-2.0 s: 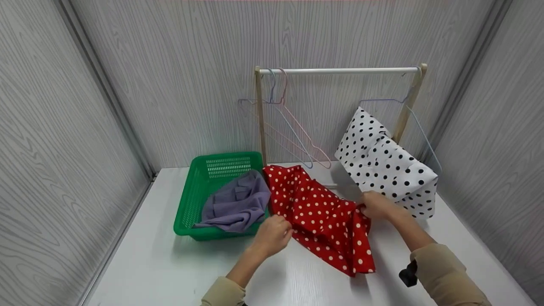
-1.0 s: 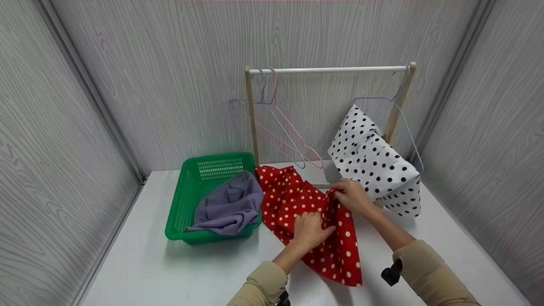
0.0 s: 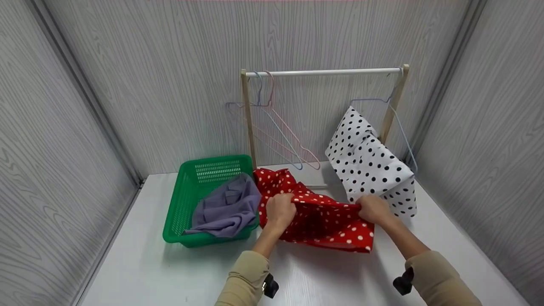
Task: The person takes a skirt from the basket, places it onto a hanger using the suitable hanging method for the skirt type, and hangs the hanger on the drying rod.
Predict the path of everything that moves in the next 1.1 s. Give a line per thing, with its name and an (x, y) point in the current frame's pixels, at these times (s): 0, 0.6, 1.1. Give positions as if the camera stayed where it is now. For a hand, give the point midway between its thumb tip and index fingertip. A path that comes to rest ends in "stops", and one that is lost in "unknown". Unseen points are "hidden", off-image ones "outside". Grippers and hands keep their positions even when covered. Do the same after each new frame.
red polka-dot skirt: (316, 214) (313, 194) (312, 183)
left hand: (289, 197) (270, 184) (258, 182)
right hand: (354, 206) (361, 164) (372, 145)

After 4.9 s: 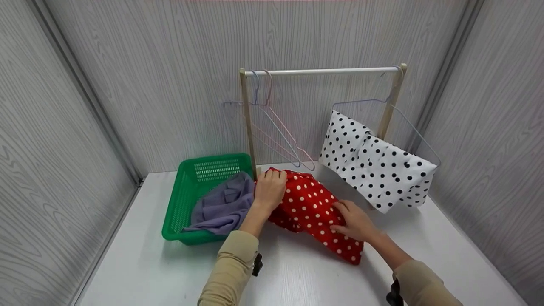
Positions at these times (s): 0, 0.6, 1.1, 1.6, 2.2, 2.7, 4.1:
red polka-dot skirt: (311, 209) (302, 199) (306, 184) (307, 186) (317, 186) (318, 195) (339, 201)
left hand: (279, 173) (271, 166) (266, 160) (273, 159) (274, 171) (279, 185) (280, 207)
right hand: (328, 211) (326, 198) (342, 164) (355, 157) (355, 140) (340, 189) (331, 172)

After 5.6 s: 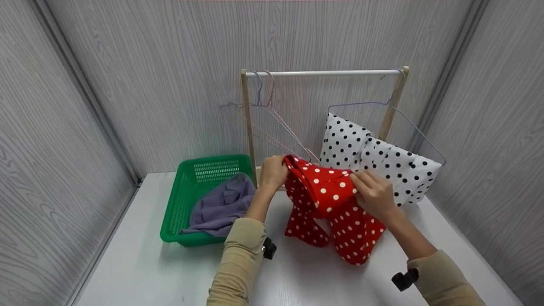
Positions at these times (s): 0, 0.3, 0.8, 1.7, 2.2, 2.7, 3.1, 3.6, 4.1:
red polka-dot skirt: (333, 204) (306, 214) (310, 219) (308, 228) (304, 234) (308, 231) (310, 220) (316, 201) (324, 190)
left hand: (283, 159) (294, 152) (277, 179) (283, 176) (282, 182) (278, 177) (276, 169) (281, 164) (283, 165)
right hand: (347, 175) (315, 208) (278, 219) (300, 176) (294, 191) (320, 196) (331, 171) (340, 144) (350, 139)

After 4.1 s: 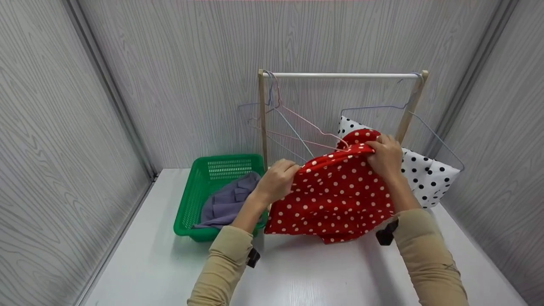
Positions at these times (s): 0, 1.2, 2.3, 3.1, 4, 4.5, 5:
red polka-dot skirt: (335, 194) (343, 195) (356, 211) (342, 241) (334, 222) (342, 222) (344, 223)
left hand: (295, 167) (285, 168) (289, 207) (290, 243) (286, 237) (289, 230) (289, 238)
right hand: (363, 142) (382, 158) (384, 173) unknown

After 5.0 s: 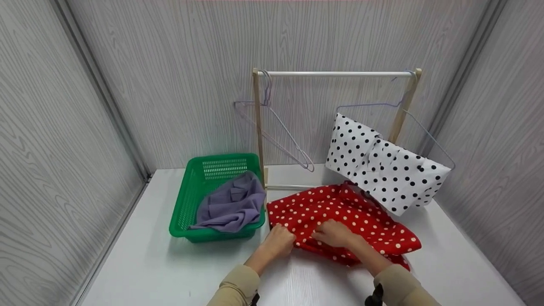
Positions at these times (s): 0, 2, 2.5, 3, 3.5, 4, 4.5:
left hand: (286, 237) (285, 239) (285, 238) (283, 230) (282, 230) (284, 226) (279, 231)
right hand: (312, 229) (371, 190) (358, 192) (306, 227) (321, 240) (320, 234) (309, 233)

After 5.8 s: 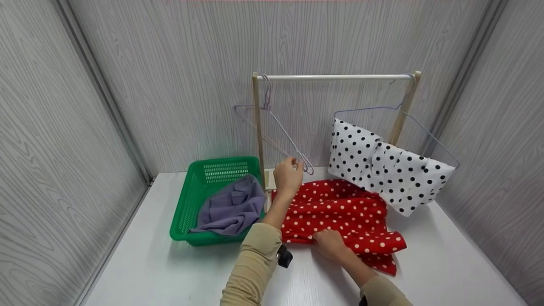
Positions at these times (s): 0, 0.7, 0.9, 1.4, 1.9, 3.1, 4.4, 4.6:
pink wire hanger: (274, 134) (273, 134) (273, 133) (271, 133) (275, 130) (283, 132) (307, 130) (318, 140)
left hand: (296, 156) (311, 158) (306, 156) (304, 159) (302, 147) (305, 153) (314, 167) (316, 184)

